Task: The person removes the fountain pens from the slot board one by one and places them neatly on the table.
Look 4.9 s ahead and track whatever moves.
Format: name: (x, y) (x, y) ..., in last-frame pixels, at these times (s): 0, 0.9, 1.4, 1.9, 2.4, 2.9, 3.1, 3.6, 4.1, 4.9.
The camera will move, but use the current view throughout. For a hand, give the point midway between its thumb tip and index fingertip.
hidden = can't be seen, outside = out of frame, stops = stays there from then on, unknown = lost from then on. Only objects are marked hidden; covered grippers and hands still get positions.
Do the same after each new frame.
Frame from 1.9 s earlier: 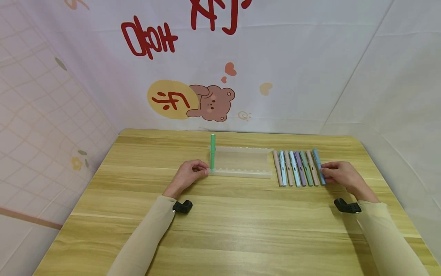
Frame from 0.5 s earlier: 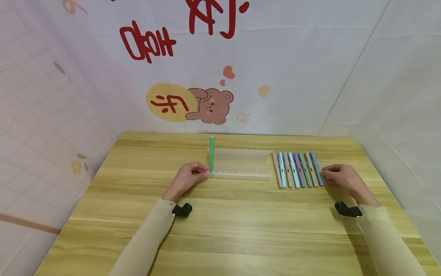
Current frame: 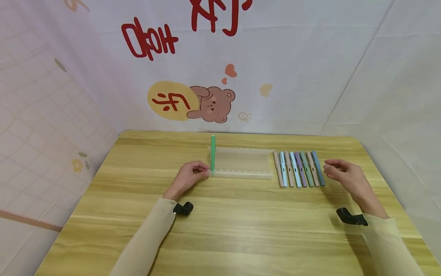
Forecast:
right hand: (328, 165) (301, 161) (281, 161) (261, 161) (244, 163) (230, 163) (226, 162) (217, 159) (212, 159) (210, 157)

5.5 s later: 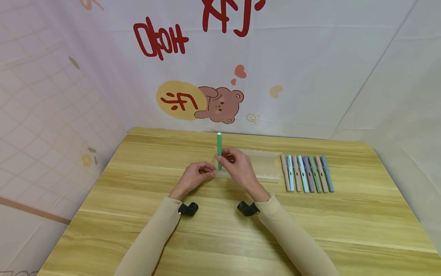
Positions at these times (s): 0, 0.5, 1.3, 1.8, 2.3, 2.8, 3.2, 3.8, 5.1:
bright green fountain pen: (220, 152) (226, 153) (248, 156) (259, 160) (274, 164) (292, 164) (303, 164) (323, 162) (344, 164)
right hand: (217, 155) (224, 156) (246, 160) (258, 164) (275, 170) (293, 168) (305, 168) (325, 166) (348, 166)

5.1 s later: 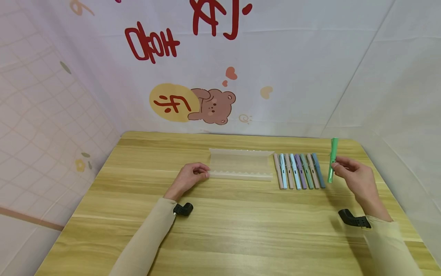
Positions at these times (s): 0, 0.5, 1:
bright green fountain pen: (333, 160) (331, 163) (328, 170)

